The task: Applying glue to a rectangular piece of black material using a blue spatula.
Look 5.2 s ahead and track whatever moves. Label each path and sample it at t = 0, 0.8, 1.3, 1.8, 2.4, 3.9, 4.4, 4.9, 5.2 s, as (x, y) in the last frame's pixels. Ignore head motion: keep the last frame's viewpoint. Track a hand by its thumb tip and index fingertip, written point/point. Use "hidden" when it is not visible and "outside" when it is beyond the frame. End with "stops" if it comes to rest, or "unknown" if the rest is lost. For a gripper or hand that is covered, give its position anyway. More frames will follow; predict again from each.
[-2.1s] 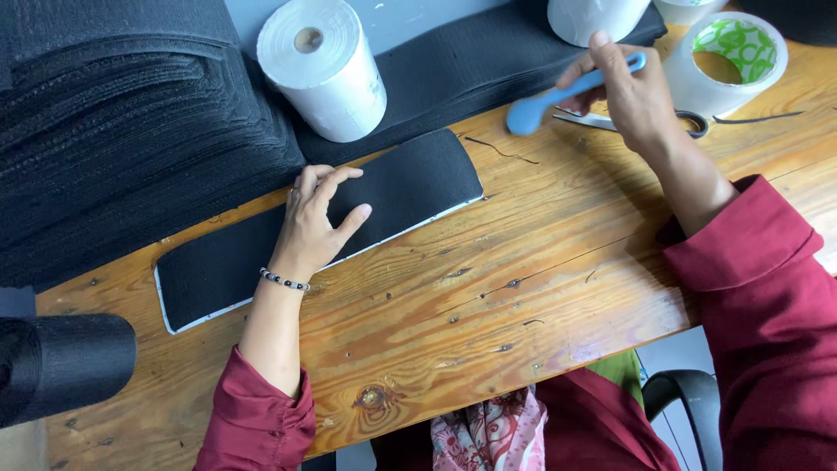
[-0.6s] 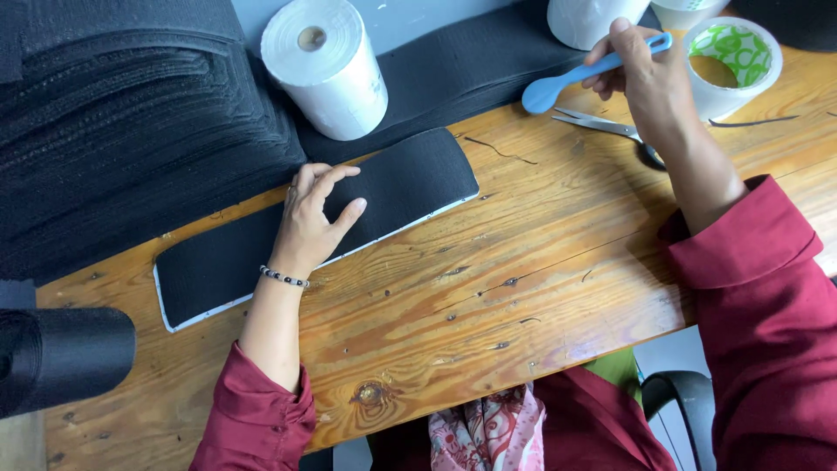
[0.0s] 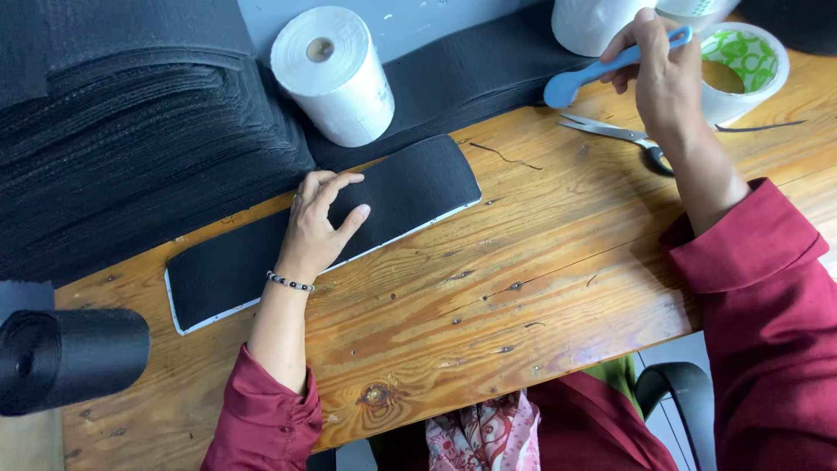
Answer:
light blue long-handled brush: (609, 67) (573, 100) (560, 160) (523, 254) (500, 264) (533, 129) (517, 135) (501, 167) (520, 129)
black fabric strip with white backing: (327, 232) (327, 232) (327, 232) (327, 232) (327, 232) (352, 232) stops
left hand: (366, 208)/(360, 177) (364, 206)/(359, 175) (364, 204)/(360, 174) (368, 202)/(362, 173) (369, 203)/(362, 174) (417, 247)/(398, 180) (416, 247)/(410, 190) stops
right hand: (643, 8)/(604, 58) (596, 47)/(574, 89) (564, 98)/(554, 153) (490, 214)/(512, 254) (490, 230)/(493, 259) (570, 77)/(536, 118) (541, 93)/(514, 125) (516, 118)/(496, 159) (546, 84)/(516, 120)

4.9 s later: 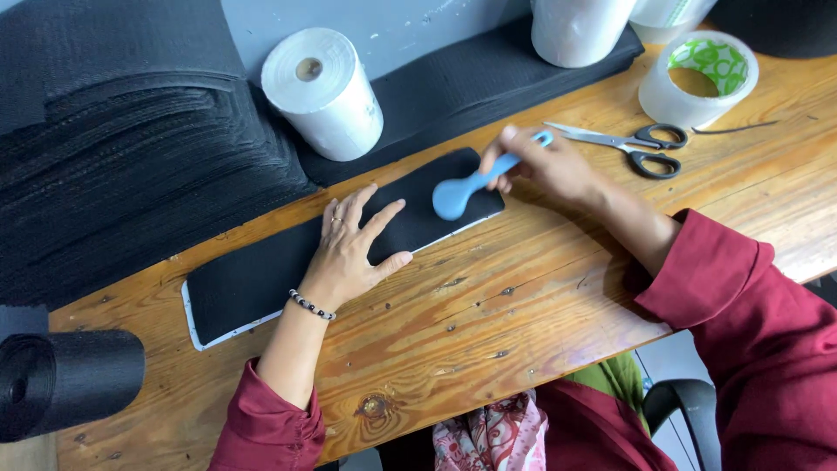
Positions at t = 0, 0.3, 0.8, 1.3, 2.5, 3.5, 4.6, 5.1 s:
light blue long-handled brush: (487, 175) (503, 138) (536, 129) (488, 162) (502, 153) (548, 139) (479, 195) (469, 212)
left hand: (408, 256)/(402, 202) (408, 256)/(401, 202) (408, 254)/(401, 203) (413, 253)/(407, 200) (419, 247)/(418, 191) (423, 245)/(419, 196) (419, 249)/(411, 195) (421, 248)/(411, 195)
right hand: (499, 129)/(482, 168) (526, 95)/(500, 130) (577, 73)/(536, 124) (497, 125)/(482, 158) (517, 105)/(499, 150) (560, 69)/(545, 128) (477, 157)/(470, 189) (461, 183)/(458, 210)

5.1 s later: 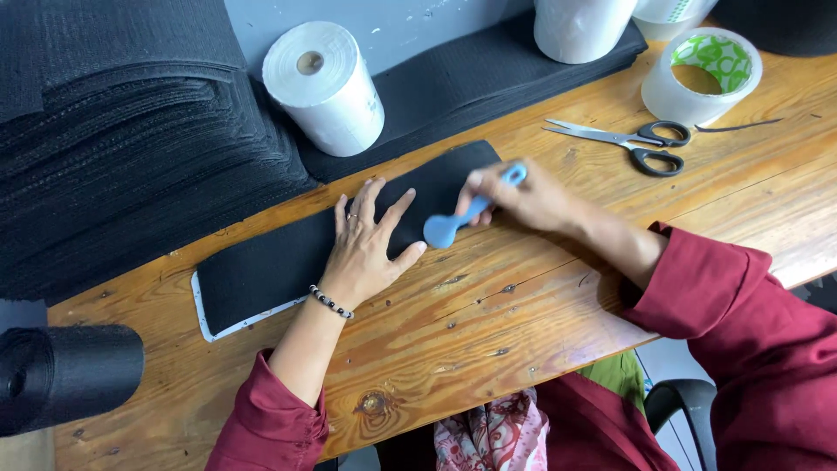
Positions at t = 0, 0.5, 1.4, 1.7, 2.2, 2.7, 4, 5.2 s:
light blue long-handled brush: (471, 209) (471, 194) (492, 185) (496, 145) (517, 129) (510, 175) (528, 129) (519, 121)
right hand: (463, 179)/(460, 207) (467, 166)/(460, 193) (488, 145)/(483, 183) (511, 110)/(487, 142) (535, 90)/(509, 125) (505, 126)/(500, 171) (550, 80)/(521, 121) (546, 83)/(534, 95)

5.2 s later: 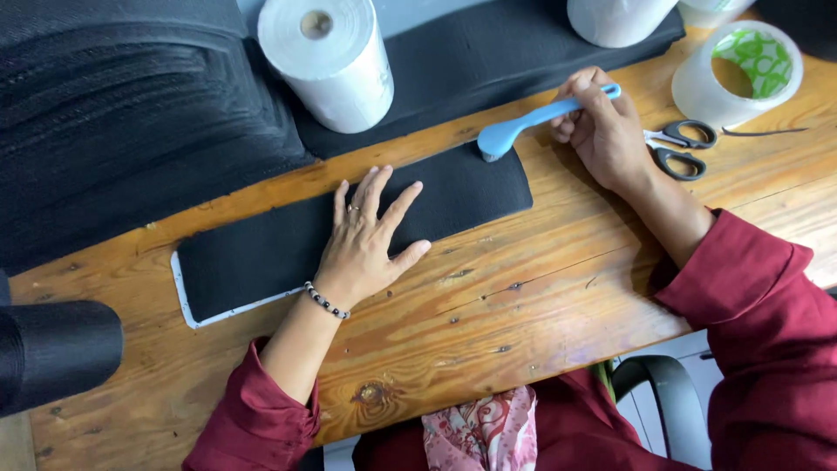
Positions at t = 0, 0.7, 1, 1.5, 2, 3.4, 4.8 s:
light blue long-handled brush: (541, 116) (531, 115) (525, 130) (547, 108) (546, 124) (539, 132) (546, 120)
black fabric strip with white backing: (356, 230) (355, 222) (357, 222) (362, 219) (368, 212) (357, 221) (367, 220)
left hand: (427, 246)/(418, 184) (420, 241)/(409, 177) (422, 241)/(412, 179) (426, 239)/(408, 176) (427, 237)/(414, 175) (418, 242)/(397, 164) (433, 239)/(417, 173)
right hand: (578, 78)/(561, 88) (571, 79)/(548, 97) (554, 103)/(546, 114) (579, 79)/(563, 91) (576, 91)/(559, 108) (569, 95)/(549, 111) (576, 87)/(559, 101)

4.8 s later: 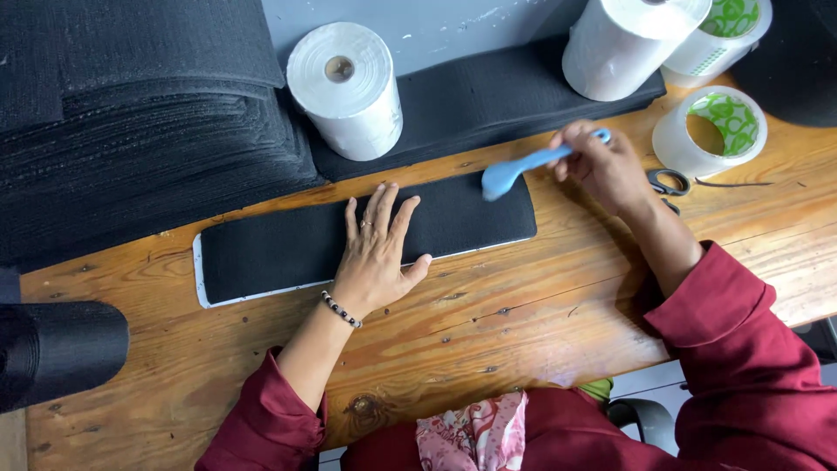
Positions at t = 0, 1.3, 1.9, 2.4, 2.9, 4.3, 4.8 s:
light blue long-handled brush: (539, 158) (537, 169) (519, 187) (480, 192) (502, 179) stops
black fabric strip with white backing: (368, 239) (373, 237) (373, 236) (369, 235) (369, 239) (399, 223) (404, 225)
left hand: (429, 261)/(417, 200) (431, 259)/(422, 201) (432, 259)/(423, 200) (432, 261)/(420, 199) (432, 263)/(409, 201) (336, 240)/(323, 201) (274, 261)/(231, 237)
right hand: (567, 131)/(552, 142) (561, 142)/(546, 155) (542, 154)/(526, 170) (492, 161)/(481, 178) (531, 148)/(528, 167) (525, 145)/(512, 161) (524, 143)/(512, 161)

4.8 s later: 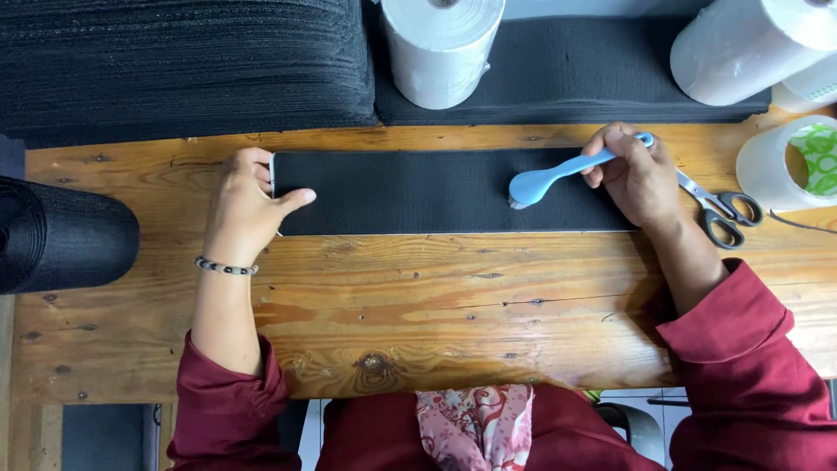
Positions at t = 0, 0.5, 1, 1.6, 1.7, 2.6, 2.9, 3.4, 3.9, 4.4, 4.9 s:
light blue long-handled brush: (573, 166) (574, 165) (572, 166) (571, 165) (570, 166) (568, 169) (567, 167) (567, 168) (553, 175) (734, 142) (687, 194)
black fabric strip with white backing: (452, 191) (454, 189) (453, 190) (452, 188) (452, 190) (451, 191) (452, 189) (448, 186) (432, 191) stops
left hand: (308, 198)/(266, 162) (286, 173)/(278, 159) (288, 175)/(277, 146) (285, 170)/(273, 138) (286, 170)/(273, 139) (283, 172)/(273, 139) (276, 164)/(270, 135) (274, 159)/(265, 136) (258, 164)/(251, 147) (254, 164)/(248, 143) (251, 166)/(246, 144)
right hand: (609, 132)/(588, 148) (610, 132)/(590, 148) (607, 135)/(587, 150) (604, 134)/(585, 149) (604, 134)/(584, 149) (599, 138)/(580, 151) (599, 139)/(580, 151) (600, 140)/(582, 150) (584, 148)/(566, 158) (689, 128)/(673, 141) (561, 256)/(575, 155)

